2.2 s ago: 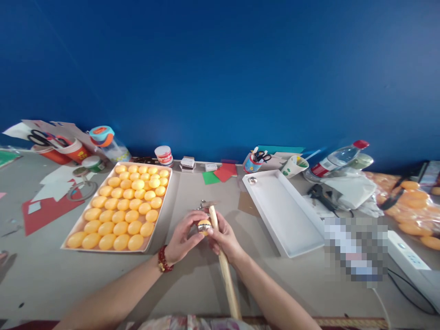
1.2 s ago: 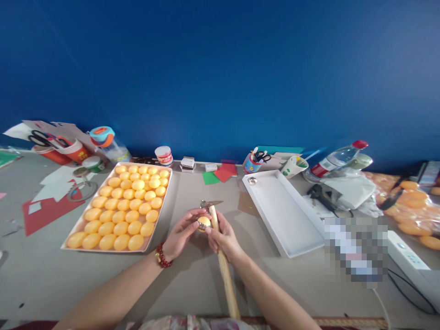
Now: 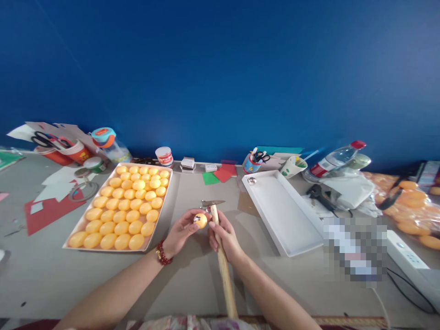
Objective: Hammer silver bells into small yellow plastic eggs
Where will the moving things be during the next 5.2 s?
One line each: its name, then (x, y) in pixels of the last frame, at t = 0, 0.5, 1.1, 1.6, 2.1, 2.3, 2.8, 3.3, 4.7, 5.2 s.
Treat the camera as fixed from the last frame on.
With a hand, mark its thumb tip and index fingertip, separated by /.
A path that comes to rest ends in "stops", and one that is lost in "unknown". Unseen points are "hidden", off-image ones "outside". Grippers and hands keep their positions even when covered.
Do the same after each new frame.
small yellow plastic egg: (200, 221) (200, 221) (202, 220) (203, 225) (202, 225) (202, 225) (204, 227) (204, 225) (200, 221) (199, 230)
left hand: (198, 225)/(202, 214) (196, 220)/(204, 215) (202, 226)/(205, 214) (204, 235)/(204, 213) (204, 235)/(206, 214) (203, 232)/(205, 218) (204, 234)/(210, 219) (204, 232)/(208, 218) (195, 221)/(199, 212) (200, 223)/(202, 224)
right hand: (210, 221)/(208, 212) (208, 222)/(209, 212) (208, 222)/(210, 213) (208, 224)/(206, 214) (208, 223)/(206, 214) (208, 223)/(205, 214) (203, 227)/(205, 215) (208, 222)/(205, 214) (208, 222)/(207, 214) (202, 231)/(203, 218)

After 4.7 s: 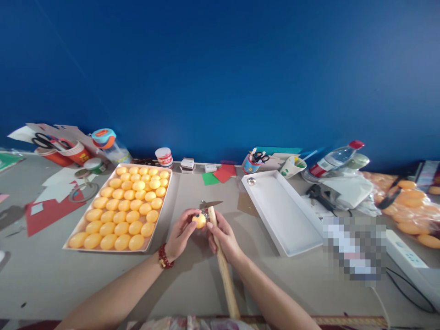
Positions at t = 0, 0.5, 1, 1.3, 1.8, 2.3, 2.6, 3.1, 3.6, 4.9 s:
small yellow plastic egg: (199, 221) (199, 230) (204, 225) (204, 225) (205, 227) (203, 227) (204, 228) (204, 228) (204, 228) (208, 226)
left hand: (195, 221)/(199, 213) (200, 223)/(201, 224) (206, 233)/(209, 218) (204, 232)/(209, 219) (202, 231)/(208, 221) (200, 228)/(208, 222) (199, 227)/(207, 222) (197, 225)/(206, 223) (197, 223)/(205, 221) (204, 232)/(207, 218)
right hand: (208, 222)/(206, 215) (202, 231)/(203, 219) (209, 220)/(206, 214) (206, 224)/(207, 214) (208, 224)/(206, 214) (206, 226)/(205, 214) (206, 226)/(205, 213) (206, 229)/(204, 214) (211, 226)/(204, 215) (214, 217)/(207, 211)

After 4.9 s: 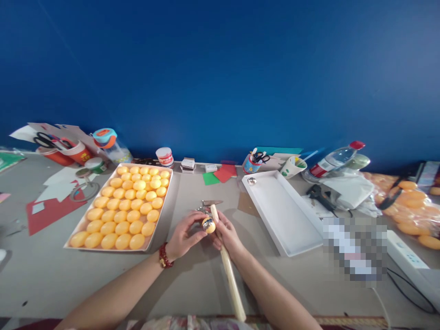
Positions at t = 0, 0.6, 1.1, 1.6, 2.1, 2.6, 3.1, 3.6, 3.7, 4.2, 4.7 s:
wooden-handled hammer: (225, 258) (223, 253) (223, 252) (224, 252) (224, 252) (234, 241) (228, 249) (225, 247) (226, 248) (227, 253) (227, 254)
small yellow plastic egg: (208, 225) (203, 220) (205, 224) (206, 221) (206, 225) (193, 211) (193, 213) (197, 218) (198, 220) (201, 231) (202, 228)
left hand: (204, 232)/(207, 218) (198, 222)/(202, 215) (199, 227)/(205, 218) (203, 230)/(204, 215) (204, 236)/(205, 216) (193, 216)/(191, 206) (194, 218)/(192, 209) (198, 223)/(195, 212) (199, 225)/(197, 214) (198, 238)/(203, 224) (201, 235)/(203, 222)
right hand: (214, 216)/(207, 210) (208, 226)/(213, 209) (208, 228)/(211, 211) (210, 223)/(213, 208) (208, 227)/(210, 209) (220, 212)/(223, 202) (209, 226)/(209, 212) (208, 220)/(208, 211) stops

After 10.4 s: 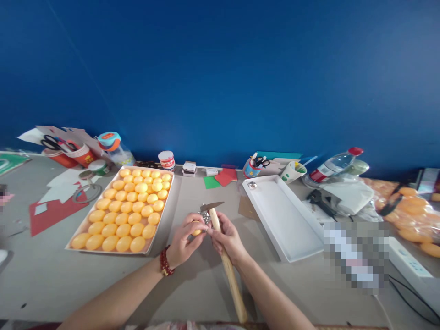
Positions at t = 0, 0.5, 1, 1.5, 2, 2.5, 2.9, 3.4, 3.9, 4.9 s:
small yellow plastic egg: (196, 231) (195, 231) (197, 229) (198, 227) (199, 225) (200, 223) stops
left hand: (202, 233)/(207, 230) (201, 231)/(205, 230) (202, 232)/(208, 231) (203, 231)/(208, 232) (200, 229)/(205, 220) stops
right hand: (209, 228)/(210, 216) (209, 226)/(211, 223) (209, 231)/(209, 230) (211, 233)/(209, 232) (212, 226)/(213, 226) (211, 228)/(213, 227) (211, 228)/(213, 228) (211, 229)/(213, 229) (210, 228)/(212, 232) (209, 230)/(212, 234)

